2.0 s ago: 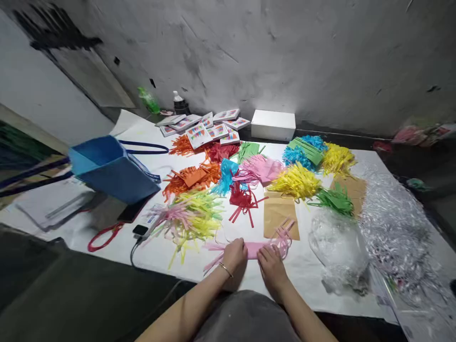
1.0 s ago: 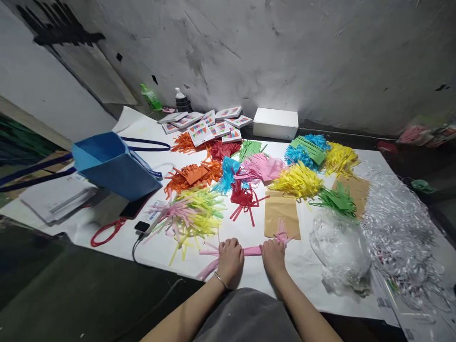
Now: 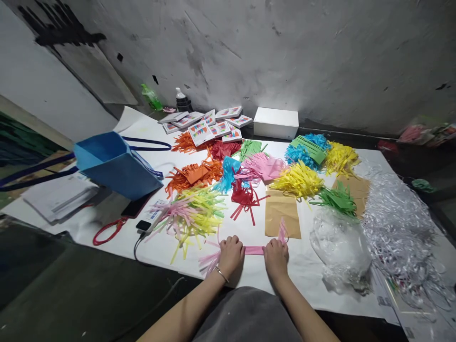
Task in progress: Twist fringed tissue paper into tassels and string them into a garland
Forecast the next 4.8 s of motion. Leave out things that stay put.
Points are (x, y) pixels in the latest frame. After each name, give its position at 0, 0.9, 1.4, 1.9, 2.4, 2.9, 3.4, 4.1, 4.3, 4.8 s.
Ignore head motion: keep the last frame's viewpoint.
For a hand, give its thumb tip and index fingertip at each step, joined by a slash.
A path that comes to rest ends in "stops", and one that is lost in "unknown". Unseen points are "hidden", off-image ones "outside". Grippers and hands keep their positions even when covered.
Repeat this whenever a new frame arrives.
pink fringed tissue tassel: (254, 250) (251, 255) (253, 254) (253, 254) (251, 252) (256, 258) (257, 256) (260, 264) (270, 265) (300, 263)
left hand: (244, 246)/(243, 250) (247, 258)/(247, 260) (242, 253)/(243, 254) (249, 253)/(250, 257) (250, 254)/(249, 256) (249, 258)/(248, 259) (253, 257)/(251, 259) (266, 257)/(262, 261) (277, 253)/(273, 258) (316, 252)/(310, 257)
right hand: (265, 245)/(266, 249) (259, 255)/(257, 256) (262, 249)/(263, 251) (258, 252)/(258, 254) (252, 253)/(251, 255) (264, 260)/(262, 261) (264, 257)/(261, 259) (268, 256)/(264, 257) (280, 255)/(274, 255) (312, 258)/(304, 257)

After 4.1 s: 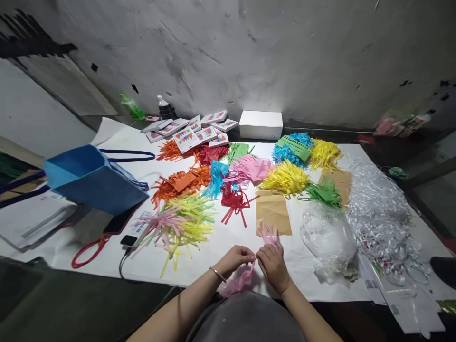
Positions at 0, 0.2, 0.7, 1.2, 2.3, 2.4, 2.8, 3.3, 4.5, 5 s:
pink fringed tissue tassel: (253, 265) (261, 264) (289, 259) (309, 271) (302, 259) (296, 261) (273, 269) (266, 277) (183, 229) (183, 229)
red fringed tissue tassel: (234, 199) (234, 199) (234, 199) (234, 199) (234, 199) (234, 199) (234, 199) (234, 199) (233, 196) (247, 225)
left hand: (257, 257)/(255, 262) (267, 252)/(264, 257) (303, 246)/(299, 252) (324, 235)/(326, 239) (310, 244)/(306, 238) (304, 244)/(299, 238) (273, 248)/(271, 245) (268, 261)/(268, 257) (232, 201)/(234, 202) (236, 227)/(237, 231)
right hand: (259, 256)/(256, 258) (269, 253)/(264, 254) (301, 253)/(293, 252) (331, 267)/(321, 273) (312, 248)/(306, 259) (306, 248)/(301, 259) (279, 253)/(279, 266) (269, 261)/(268, 271) unknown

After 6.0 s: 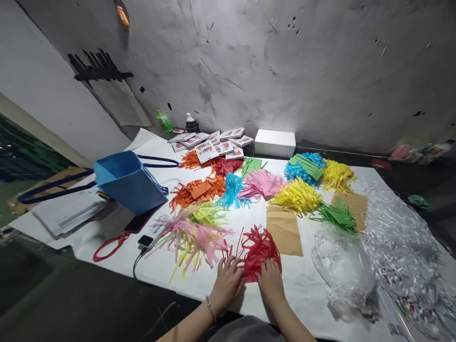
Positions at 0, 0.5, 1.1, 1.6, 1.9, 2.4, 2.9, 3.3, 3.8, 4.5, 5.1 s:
red fringed tissue tassel: (255, 258) (253, 261) (267, 264) (259, 262) (261, 264) (260, 262) (260, 261) (259, 257) (259, 255) (257, 258) (257, 259)
left hand: (245, 278)/(248, 274) (246, 255)/(244, 243) (256, 280)/(259, 260) (253, 280)/(257, 259) (255, 281)/(256, 258) (255, 282)/(257, 261) (252, 264)/(253, 269) (251, 248)/(248, 253) (255, 257)/(254, 248) (248, 256)/(247, 259) (255, 261)/(256, 262)
right hand: (259, 271)/(259, 259) (256, 278)/(261, 265) (283, 265)/(284, 252) (268, 268)/(267, 256) (277, 271)/(273, 267) (264, 283)/(257, 273) (268, 271)/(266, 268) (270, 251)/(270, 255) (264, 263)/(261, 263) (267, 254)/(268, 255) (260, 261)/(259, 261)

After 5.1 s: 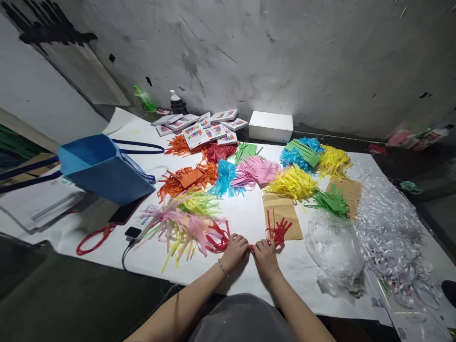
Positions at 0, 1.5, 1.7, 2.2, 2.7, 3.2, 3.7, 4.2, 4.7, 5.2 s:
red fringed tissue tassel: (252, 247) (250, 250) (250, 253) (253, 254) (253, 253) (257, 258) (288, 279) (325, 278) (327, 290) (322, 291)
left hand: (249, 250)/(250, 251) (248, 251)/(249, 252) (247, 252)/(247, 255) (244, 251)/(244, 254) (248, 255)/(249, 261) (260, 254)/(258, 260) (298, 255)/(292, 258) (337, 266)/(328, 269) (329, 246)/(330, 250) (333, 246)/(334, 246)
right hand: (254, 249)/(253, 249) (251, 251)/(250, 251) (255, 253)/(253, 255) (263, 254)/(261, 256) (259, 256)/(254, 256) (262, 256)/(259, 256) (296, 260)/(291, 251) (331, 271)/(324, 273) (338, 281)/(331, 291) (334, 284)/(326, 292)

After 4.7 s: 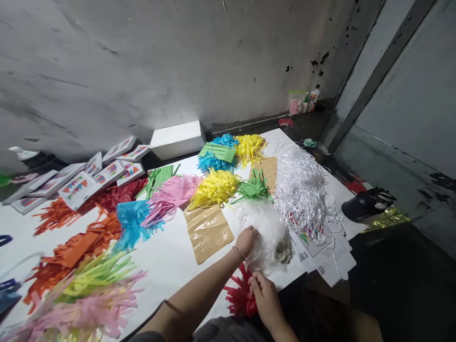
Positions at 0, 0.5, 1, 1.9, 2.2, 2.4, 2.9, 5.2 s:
red fringed tissue tassel: (243, 294) (242, 296) (226, 297) (164, 324) (162, 340) outside (175, 341) hidden
stack of dark red fringed tissue sheets: (120, 195) (120, 195) (120, 195) (120, 195) (120, 195) (120, 195) (120, 195) (105, 191)
left hand: (257, 236)/(260, 238) (256, 235)/(258, 234) (207, 270)/(211, 268) outside/(141, 337) outside/(140, 340) outside (142, 337)/(150, 337) (68, 186)/(78, 184)
right hand: (252, 276)/(250, 289) (250, 281)/(248, 293) (224, 281)/(225, 293) outside outside (145, 340)/outside (148, 340)/(152, 340) unknown

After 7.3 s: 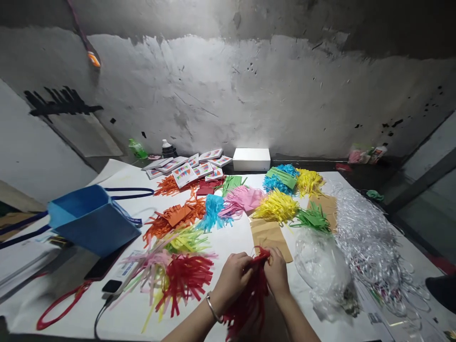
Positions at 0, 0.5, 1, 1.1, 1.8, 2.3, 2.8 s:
stack of dark red fringed tissue sheets: (251, 285) (245, 261) (250, 285) (248, 277) (254, 267) (258, 266) (263, 270)
left hand: (252, 267)/(256, 270) (237, 257)/(240, 258) (243, 266)/(245, 268) (237, 261)/(239, 264) (242, 252)/(239, 249) (250, 253)/(251, 250) (248, 269)/(257, 270)
right hand: (267, 260)/(261, 253) (283, 276)/(282, 269) (271, 269)/(266, 257) (273, 284)/(269, 276) (346, 280)/(339, 275) (352, 294)/(351, 296) (255, 277)/(249, 273)

